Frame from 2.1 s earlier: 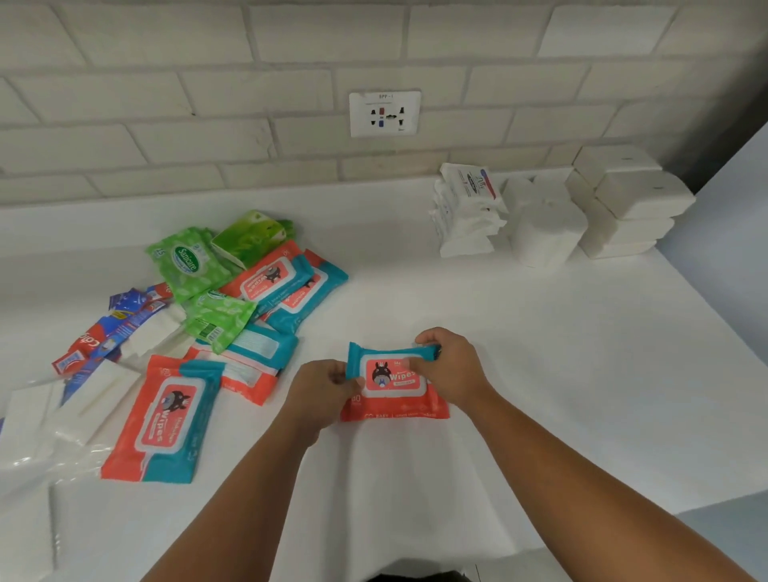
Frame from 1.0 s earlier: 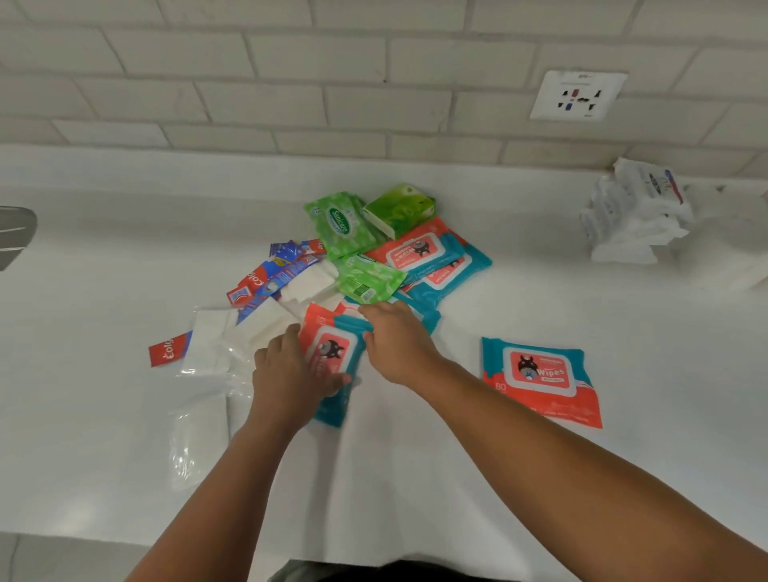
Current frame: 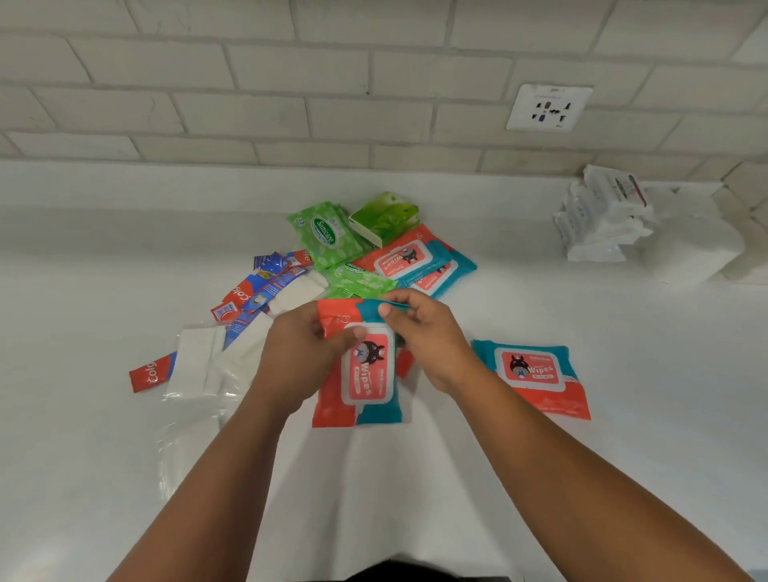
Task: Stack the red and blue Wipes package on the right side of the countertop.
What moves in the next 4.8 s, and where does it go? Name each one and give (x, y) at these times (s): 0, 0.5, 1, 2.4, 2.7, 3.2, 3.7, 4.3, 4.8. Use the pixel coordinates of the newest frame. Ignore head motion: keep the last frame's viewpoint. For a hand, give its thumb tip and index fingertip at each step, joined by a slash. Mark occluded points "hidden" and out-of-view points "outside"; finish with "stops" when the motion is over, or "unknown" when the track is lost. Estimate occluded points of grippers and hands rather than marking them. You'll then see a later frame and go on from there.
red and blue wipes pack: (359, 364) (456, 337) (546, 362) (545, 385) stops
red and blue wipes pack: (404, 359) (404, 359) (404, 359) (404, 359) (378, 332) (383, 331) (412, 328) (554, 323) (553, 351)
left hand: (361, 324)/(348, 314) (414, 314)/(406, 312) (504, 327)/(490, 328) (361, 343)/(361, 322) (348, 346)/(342, 318) (364, 348)/(354, 331) (385, 310)/(387, 315) (523, 327)/(488, 318) (528, 323)/(501, 329)
right hand: (376, 301)/(380, 296) (491, 352)/(473, 341) (579, 353)/(578, 361) (413, 359)/(423, 316) (389, 373)/(398, 312) (394, 328)/(400, 313) (441, 310)/(435, 320) (570, 296)/(554, 290) (588, 315)/(565, 332)

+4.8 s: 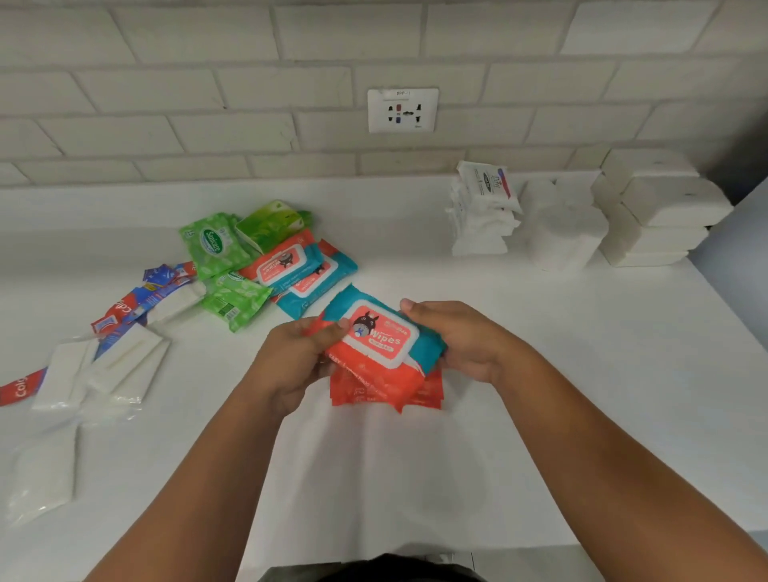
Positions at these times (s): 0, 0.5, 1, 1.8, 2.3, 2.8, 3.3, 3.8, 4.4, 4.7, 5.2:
red and blue wipes pack: (379, 343) (386, 352) (380, 356) (385, 376) stops
red and blue wipes pack: (282, 264) (282, 264) (282, 264) (282, 264) (288, 261) (270, 264) (268, 242) (349, 267) (385, 341) stops
left hand: (348, 318)/(342, 326) (340, 337)/(335, 342) (340, 338)/(324, 335) (270, 282)/(267, 265) (269, 277)/(268, 255) (269, 266)/(256, 224) (267, 229)/(257, 214) (310, 264)/(308, 257) (361, 327)/(342, 335) (357, 332)/(330, 329) (355, 329)/(337, 327)
right hand: (396, 307)/(392, 325) (424, 333)/(427, 336) (418, 342)/(430, 339) (320, 277)/(334, 274) (294, 258)/(308, 262) (278, 258)/(282, 246) (299, 258)/(314, 246) (388, 261)/(380, 256) (402, 330)/(419, 327) (402, 336)/(419, 334) (399, 335)/(404, 334)

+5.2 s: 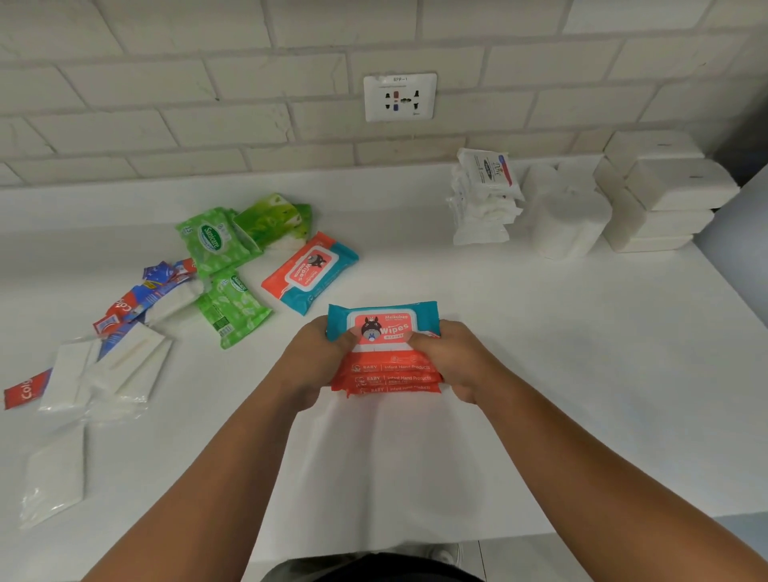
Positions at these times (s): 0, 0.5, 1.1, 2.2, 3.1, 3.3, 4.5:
red and blue wipes pack: (311, 271) (311, 271) (309, 273) (322, 267) (381, 316) (380, 320) (396, 327)
left hand: (358, 323)/(339, 321) (307, 283)/(294, 276) (302, 300)/(282, 271) (307, 236)/(316, 231) (351, 300)/(340, 300) (348, 305)/(335, 303) (367, 313)/(355, 329)
right hand: (403, 329)/(408, 327) (361, 275)/(387, 251) (314, 270)/(330, 257) (322, 235)/(340, 235) (406, 293)/(421, 301) (403, 300)/(422, 298) (406, 316)/(398, 334)

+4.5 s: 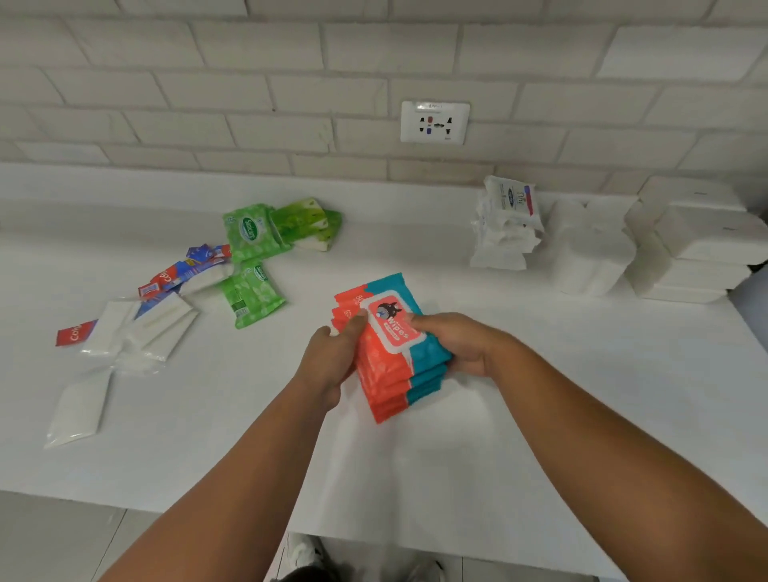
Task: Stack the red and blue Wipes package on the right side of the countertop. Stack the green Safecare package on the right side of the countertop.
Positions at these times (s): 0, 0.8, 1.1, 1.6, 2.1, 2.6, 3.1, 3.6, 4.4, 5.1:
red and blue wipes pack: (392, 330) (406, 326) (416, 288) (428, 236) (432, 220) (432, 218) stops
left hand: (365, 311)/(356, 327) (385, 298)/(401, 300) (397, 262)/(413, 271) (412, 215)/(428, 222) (416, 200)/(430, 212) (416, 200)/(428, 213) (417, 197)/(430, 214) (421, 207)/(407, 219) (312, 280)/(319, 262) (258, 247)/(263, 235)
right hand: (402, 321)/(394, 338) (422, 306)/(419, 298) (430, 270)/(426, 264) (440, 223)/(433, 222) (444, 206)/(438, 208) (444, 201)/(441, 202) (444, 198)/(436, 205) (446, 194)/(439, 204) (346, 271)/(348, 263) (285, 250)/(298, 228)

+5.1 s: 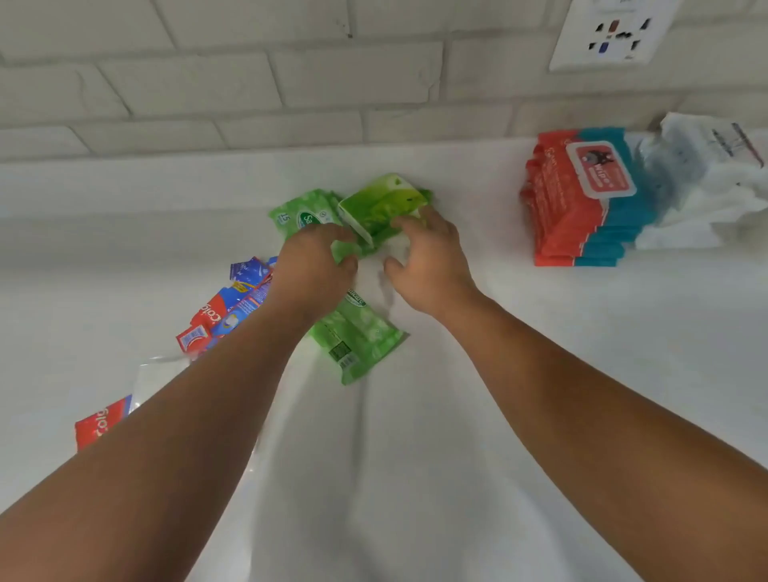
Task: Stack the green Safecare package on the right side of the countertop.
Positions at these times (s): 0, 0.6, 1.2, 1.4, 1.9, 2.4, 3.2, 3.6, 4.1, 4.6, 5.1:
lime green tissue pack: (383, 206) (387, 211) (469, 343) (501, 373) (519, 404) (519, 404) (519, 404) (519, 404) (519, 404) hidden hidden
lime green tissue pack: (402, 223) (402, 223) (402, 223) (402, 223) (402, 223) (402, 214) (476, 284) (514, 342) (528, 372) (510, 353) (481, 283)
left hand: (350, 259)/(351, 239) (373, 215)/(363, 208) (476, 291)/(486, 302) (515, 318)/(526, 324) (495, 300)/(500, 291) (404, 222)/(385, 203) (512, 279)/(504, 273) (542, 357)/(538, 341) (534, 379)/(495, 361) (558, 420)/(523, 356) (496, 312)/(483, 280)
right hand: (389, 258)/(397, 222) (406, 232)/(396, 206) (478, 344)/(481, 325) (529, 364)/(532, 327) (542, 318)/(542, 290) (436, 216)/(425, 227) (582, 248)/(511, 269) (582, 344)/(579, 311) (600, 377)/(592, 366) (573, 383)/(558, 348) (533, 297)/(517, 276)

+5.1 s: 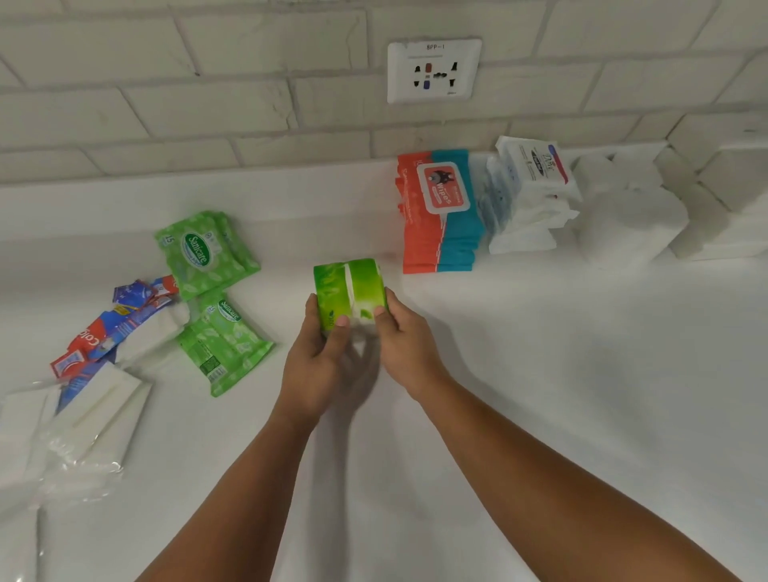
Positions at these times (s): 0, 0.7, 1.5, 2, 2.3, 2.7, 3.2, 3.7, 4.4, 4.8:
lime green tissue pack: (349, 293) (346, 220) (342, 211) stops
green Sanicare wipes pack: (197, 252) (197, 252) (197, 252) (197, 252) (192, 250) (168, 237) (268, 356) (373, 446) (358, 439) (358, 439)
green Sanicare wipes pack: (223, 343) (223, 343) (223, 343) (223, 343) (223, 343) (223, 343) (223, 343) (223, 343) (223, 343) (204, 333)
left hand: (341, 320)/(333, 292) (326, 224)/(344, 229) (288, 206)/(304, 216) (165, 246)/(167, 242) (172, 255)/(170, 266) (161, 240)/(156, 243) (248, 351)/(258, 349) (355, 432)/(346, 446) (203, 383)/(210, 367) (160, 384)/(167, 355)
right hand: (379, 304)/(372, 285) (367, 232)/(370, 205) (342, 207)/(365, 182) (228, 238)/(226, 229) (214, 253)/(219, 246) (194, 241)/(198, 230) (291, 345)/(290, 351) (402, 437)/(401, 421) (259, 390)/(280, 347) (190, 388)/(233, 329)

